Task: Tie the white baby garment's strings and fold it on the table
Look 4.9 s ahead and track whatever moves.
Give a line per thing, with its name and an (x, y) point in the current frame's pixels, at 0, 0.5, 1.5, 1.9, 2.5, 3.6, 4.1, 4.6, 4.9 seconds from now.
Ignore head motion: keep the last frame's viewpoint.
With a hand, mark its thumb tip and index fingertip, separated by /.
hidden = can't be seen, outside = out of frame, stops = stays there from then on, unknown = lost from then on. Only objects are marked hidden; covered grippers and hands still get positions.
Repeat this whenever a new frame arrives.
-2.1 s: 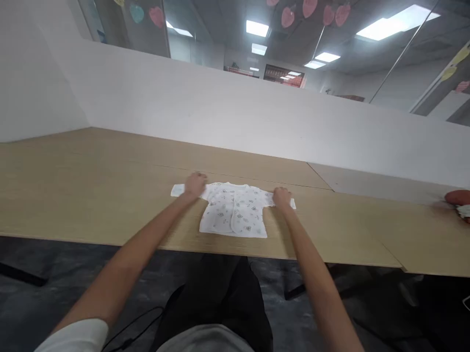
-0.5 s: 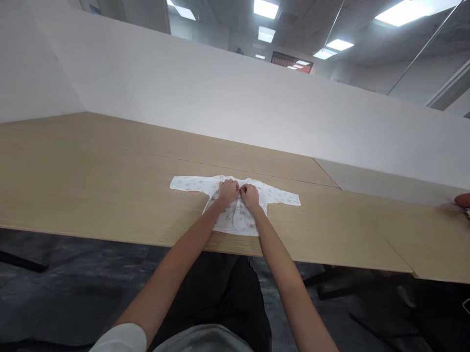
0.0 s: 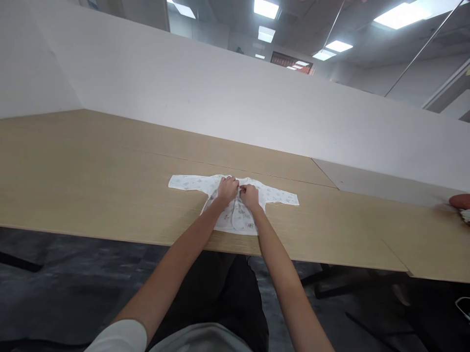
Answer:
left hand: (237, 185)/(238, 187) (237, 185)/(238, 188) (234, 192)/(237, 184) (236, 194)/(238, 186) (236, 193)/(237, 186) (235, 207)/(238, 200) (236, 206)/(238, 200) (237, 205)/(239, 198) (235, 194)/(238, 190)
right hand: (244, 190)/(240, 188) (244, 192)/(240, 189) (245, 189)/(243, 187) (243, 188)/(241, 187) (241, 197)/(239, 192) (239, 210)/(239, 212) (238, 209)/(239, 209) (238, 208)/(241, 208) (243, 193)/(244, 195)

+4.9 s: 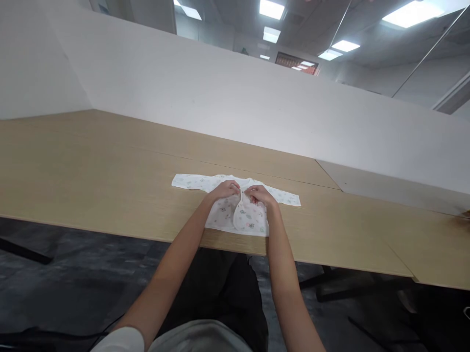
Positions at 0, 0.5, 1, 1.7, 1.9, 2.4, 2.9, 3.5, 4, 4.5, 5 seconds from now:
left hand: (237, 193)/(240, 190) (234, 188)/(238, 185) (239, 185)/(240, 186) (238, 184)/(240, 183) (238, 185)/(241, 184) (239, 184)/(241, 183) (242, 184)/(243, 184) (241, 183)/(242, 184) (236, 187)/(240, 184) (233, 190)/(235, 189) (229, 193)/(237, 191)
right hand: (245, 193)/(245, 195) (248, 190)/(245, 187) (249, 187)/(246, 186) (245, 189)/(241, 186) (245, 188)/(242, 186) (244, 184)/(240, 187) (244, 185)/(241, 187) (242, 185)/(244, 188) (245, 188)/(241, 187) (244, 189)/(241, 189) (237, 197)/(241, 196)

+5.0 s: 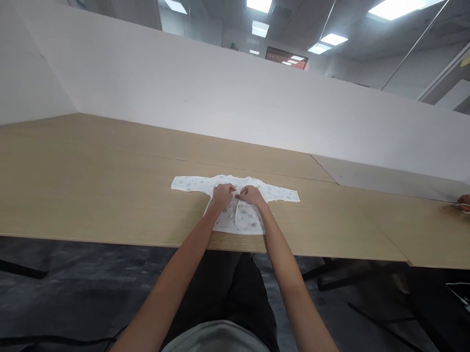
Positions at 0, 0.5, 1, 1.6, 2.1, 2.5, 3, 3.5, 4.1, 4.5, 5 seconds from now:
left hand: (229, 193)/(236, 191) (233, 194)/(237, 195) (240, 196)/(241, 195) (239, 193)/(241, 192) (239, 194)/(241, 192) (237, 192)/(240, 191) (238, 192)/(238, 187) (233, 195)/(236, 195) (239, 207)/(243, 205) stops
right hand: (236, 197)/(241, 196) (241, 194)/(241, 196) (244, 195)/(244, 198) (246, 194)/(243, 191) (245, 192)/(242, 189) (243, 194)/(239, 190) (244, 194)/(241, 190) (244, 195)/(243, 194) (242, 205)/(248, 208) stops

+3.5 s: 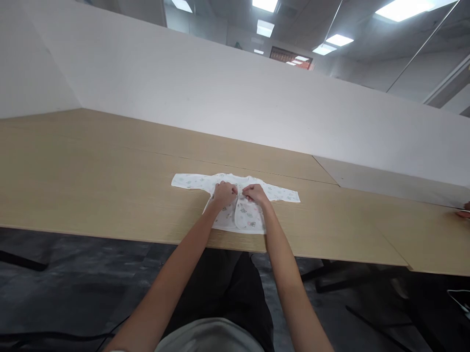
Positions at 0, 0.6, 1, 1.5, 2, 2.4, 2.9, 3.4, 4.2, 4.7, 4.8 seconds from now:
left hand: (233, 194)/(236, 195) (239, 206)/(243, 204) (237, 206)/(241, 206) (238, 206)/(240, 204) (241, 206)/(242, 201) (237, 206)/(240, 205) (233, 216)/(235, 199) (201, 181)/(199, 178) (182, 212)/(184, 210) (172, 202)/(171, 198) (173, 203)/(173, 199)
right hand: (244, 194)/(243, 193) (242, 204)/(248, 207) (240, 205)/(245, 209) (242, 207)/(245, 209) (243, 208)/(245, 210) (244, 208)/(246, 210) (239, 209)/(250, 211) (286, 194)/(284, 193) (308, 222)/(303, 221) (311, 219)/(309, 213) (305, 212)/(304, 203)

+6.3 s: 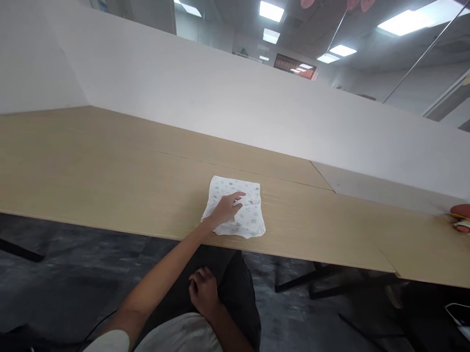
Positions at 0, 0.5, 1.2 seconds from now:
left hand: (241, 205)/(248, 195) (249, 228)/(255, 221) (208, 217)/(216, 215)
right hand: (194, 284)/(188, 282) (194, 284)/(188, 283) (262, 231)/(255, 227)

